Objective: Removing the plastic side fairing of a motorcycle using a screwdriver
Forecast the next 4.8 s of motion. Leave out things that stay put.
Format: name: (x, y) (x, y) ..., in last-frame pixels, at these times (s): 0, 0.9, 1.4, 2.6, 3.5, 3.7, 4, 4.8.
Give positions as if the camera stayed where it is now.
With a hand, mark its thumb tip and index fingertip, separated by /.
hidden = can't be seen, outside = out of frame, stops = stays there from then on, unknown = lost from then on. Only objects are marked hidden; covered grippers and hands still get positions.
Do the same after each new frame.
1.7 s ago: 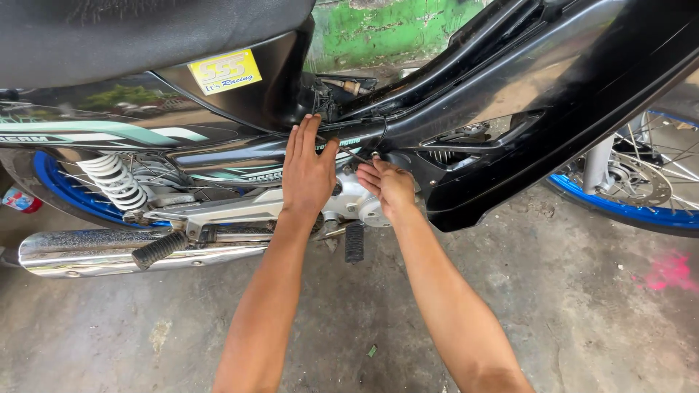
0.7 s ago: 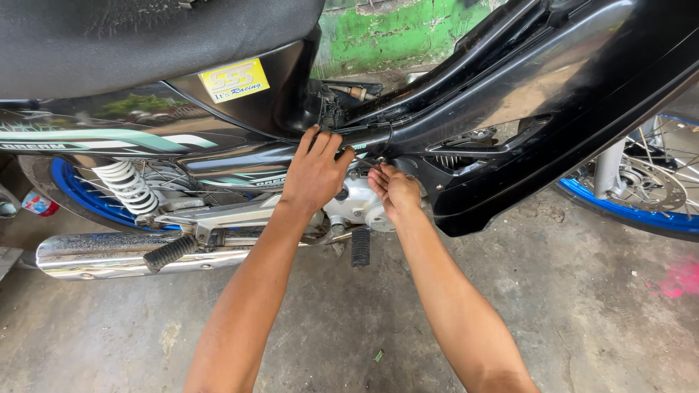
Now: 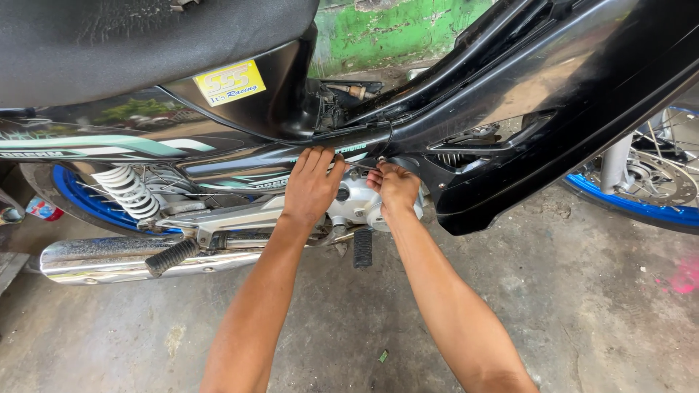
black L-shaped hex key: (365, 167) (363, 170) (364, 168) (389, 207) (393, 202) (395, 202) (400, 205) (388, 205)
left hand: (344, 161)/(339, 158) (342, 168)/(334, 168) (336, 163)/(334, 167) (390, 177)/(388, 175) (390, 168)/(387, 165) (392, 169)/(388, 167) (394, 172)/(391, 169) (389, 176)/(385, 175)
right hand: (385, 162)/(379, 166) (368, 159)/(378, 164) (379, 163)/(375, 164) (387, 226)/(384, 213) (392, 222)/(392, 202) (392, 223)/(391, 203) (401, 225)/(399, 204) (390, 217)/(384, 213)

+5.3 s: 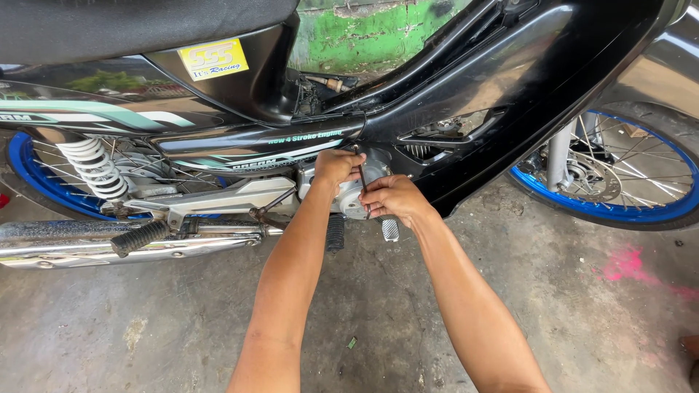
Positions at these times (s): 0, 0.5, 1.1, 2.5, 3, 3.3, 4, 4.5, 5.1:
black L-shaped hex key: (363, 183) (366, 185) (367, 186) (379, 185) (378, 189) (374, 185) stops
small metal bolt: (356, 146) (359, 148) (358, 149) (371, 148) (369, 149) (367, 149) (365, 150) stops
left hand: (363, 155)/(355, 155) (363, 156)/(361, 157) (366, 158)/(361, 157) (379, 161)/(375, 163) (377, 159)/(374, 161) (374, 162)/(369, 164) (371, 159)/(368, 163) stops
right hand: (360, 199)/(364, 193) (367, 192)/(363, 188) (367, 186)/(361, 187) (378, 186)/(378, 181) (376, 190)/(373, 188) (373, 191)/(373, 188) stops

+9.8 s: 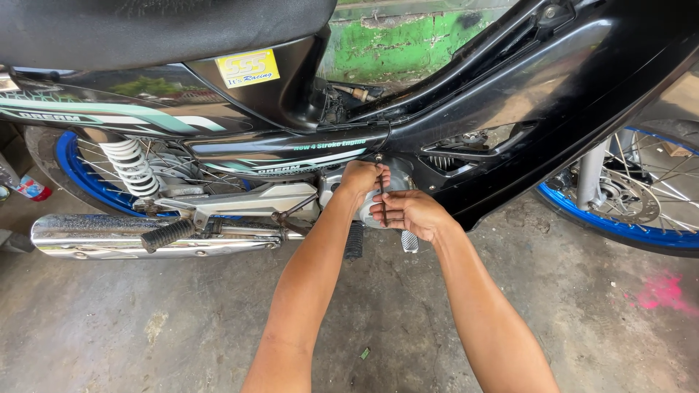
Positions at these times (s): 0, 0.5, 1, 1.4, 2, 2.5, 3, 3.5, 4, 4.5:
black L-shaped hex key: (382, 194) (383, 193) (384, 191) (385, 192) (386, 191) (385, 191) (378, 193) (381, 196) (383, 200) (392, 213)
small metal bolt: (379, 157) (381, 154) (381, 153) (383, 153) (383, 154) (382, 152) (378, 155) (379, 156) (379, 155) (393, 169)
left hand: (380, 164)/(386, 168) (382, 163)/(380, 165) (383, 159)/(384, 163) (386, 162)/(385, 166) (386, 164)/(384, 167) (382, 160)/(387, 164) (381, 163)/(383, 167) (381, 155)/(380, 164) (384, 161)/(389, 166) (395, 168)/(399, 170)
right hand: (380, 195)/(377, 198) (380, 198)/(382, 197) (382, 197)/(382, 196) (386, 188)/(383, 195) (383, 192)/(382, 196) (384, 194)/(382, 194) (380, 191)/(376, 198) (380, 200)/(376, 200) (379, 207)/(382, 206) (388, 223)/(390, 219)

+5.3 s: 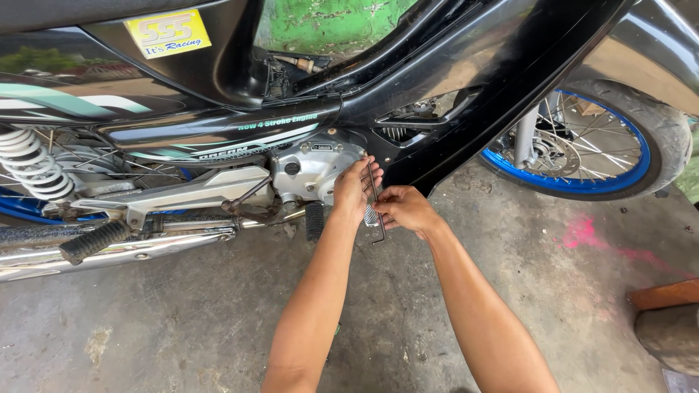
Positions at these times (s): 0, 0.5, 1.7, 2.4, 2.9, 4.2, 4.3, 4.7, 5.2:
black L-shaped hex key: (376, 201) (401, 193) (582, 341) outside outside outside outside outside outside
small metal bolt: (366, 157) (386, 150) (589, 292) hidden hidden hidden outside outside hidden
left hand: (366, 158)/(371, 158) (385, 157)/(390, 157) (588, 281)/(583, 283) outside outside outside outside outside outside/(676, 327)
right hand: (373, 208)/(376, 205) (399, 203)/(402, 198) (586, 353)/(585, 341) outside outside outside outside outside outside

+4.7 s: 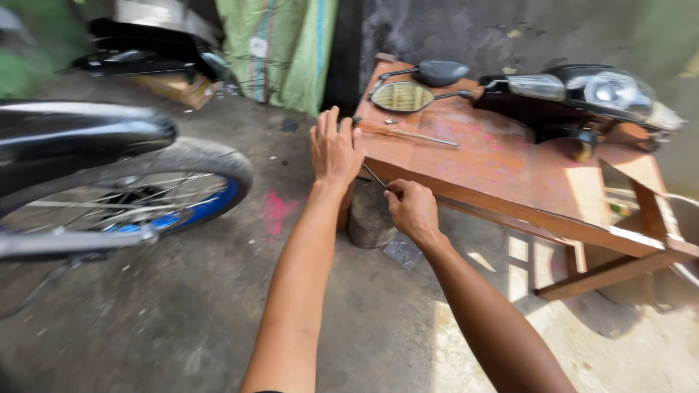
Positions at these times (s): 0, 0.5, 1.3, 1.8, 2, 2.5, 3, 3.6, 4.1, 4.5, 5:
black L-shaped hex key: (383, 186) (274, 247) (24, 379) outside outside outside outside outside hidden hidden hidden
left hand: (357, 132)/(350, 121) (235, 231)/(232, 234) outside outside outside outside outside outside outside outside outside
right hand: (387, 195)/(387, 189) (279, 253)/(277, 244) outside/(5, 392) outside outside outside outside outside outside outside outside

